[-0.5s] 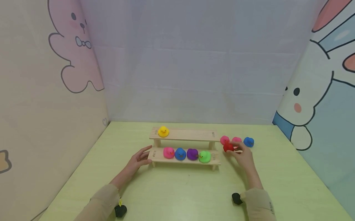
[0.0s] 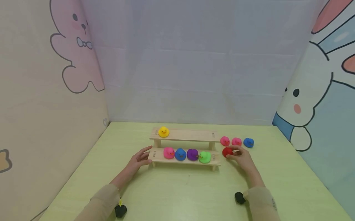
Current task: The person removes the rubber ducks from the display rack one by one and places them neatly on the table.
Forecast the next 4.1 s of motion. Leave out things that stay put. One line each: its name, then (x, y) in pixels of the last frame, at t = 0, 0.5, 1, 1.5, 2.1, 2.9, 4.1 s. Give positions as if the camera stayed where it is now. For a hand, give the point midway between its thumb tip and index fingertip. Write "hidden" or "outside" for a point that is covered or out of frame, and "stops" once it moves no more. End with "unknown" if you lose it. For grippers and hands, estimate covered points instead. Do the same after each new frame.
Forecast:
right hand: (227, 151) (226, 153) (227, 152) (227, 153) (227, 148) (224, 129) (180, 121)

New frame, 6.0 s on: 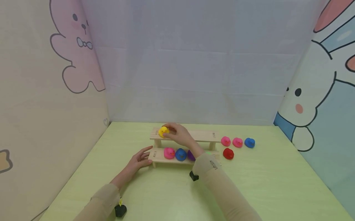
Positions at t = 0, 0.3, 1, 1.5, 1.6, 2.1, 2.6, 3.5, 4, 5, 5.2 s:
yellow rubber duck: (164, 132) (164, 133) (165, 131) (171, 130) (175, 129) (193, 127) (208, 128) (231, 138) (241, 148) (241, 154) (241, 154)
right hand: (162, 131) (162, 132) (163, 131) (170, 129) (173, 128) (192, 126) (207, 127) (231, 137) (241, 148) (241, 152) (241, 152)

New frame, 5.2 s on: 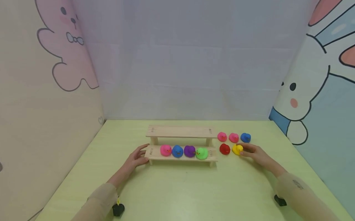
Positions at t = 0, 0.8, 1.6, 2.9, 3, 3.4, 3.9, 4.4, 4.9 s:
right hand: (237, 148) (237, 148) (237, 147) (237, 141) (237, 137) (234, 129) (221, 135) (203, 147) (196, 151)

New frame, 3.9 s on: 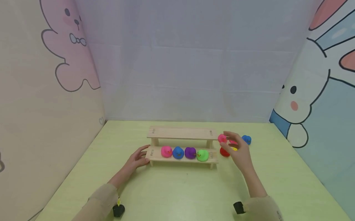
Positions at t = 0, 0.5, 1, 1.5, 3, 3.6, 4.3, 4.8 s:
green rubber duck: (202, 155) (202, 155) (203, 154) (203, 155) (206, 155) (208, 155) (215, 153) (225, 151)
right hand: (221, 137) (203, 149) (197, 152) (200, 153) (204, 154) (205, 154) (212, 153) (223, 150)

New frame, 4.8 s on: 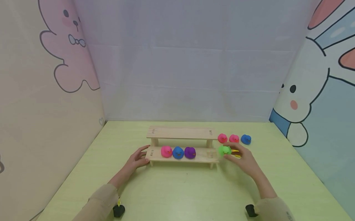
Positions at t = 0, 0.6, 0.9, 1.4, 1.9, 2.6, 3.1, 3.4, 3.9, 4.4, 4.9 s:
green rubber duck: (225, 151) (237, 148) (242, 147) (250, 146) (252, 151) stops
right hand: (223, 150) (235, 147) (240, 145) (249, 145) (250, 149) (251, 150) (251, 150) (251, 150) (251, 150) (251, 149) (252, 147)

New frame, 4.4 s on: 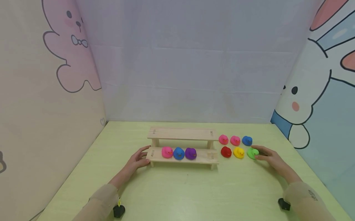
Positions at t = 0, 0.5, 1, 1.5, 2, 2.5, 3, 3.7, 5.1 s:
right hand: (252, 150) (253, 148) (251, 127) (236, 120) (214, 126) (196, 137) (190, 149) (191, 153) (192, 153)

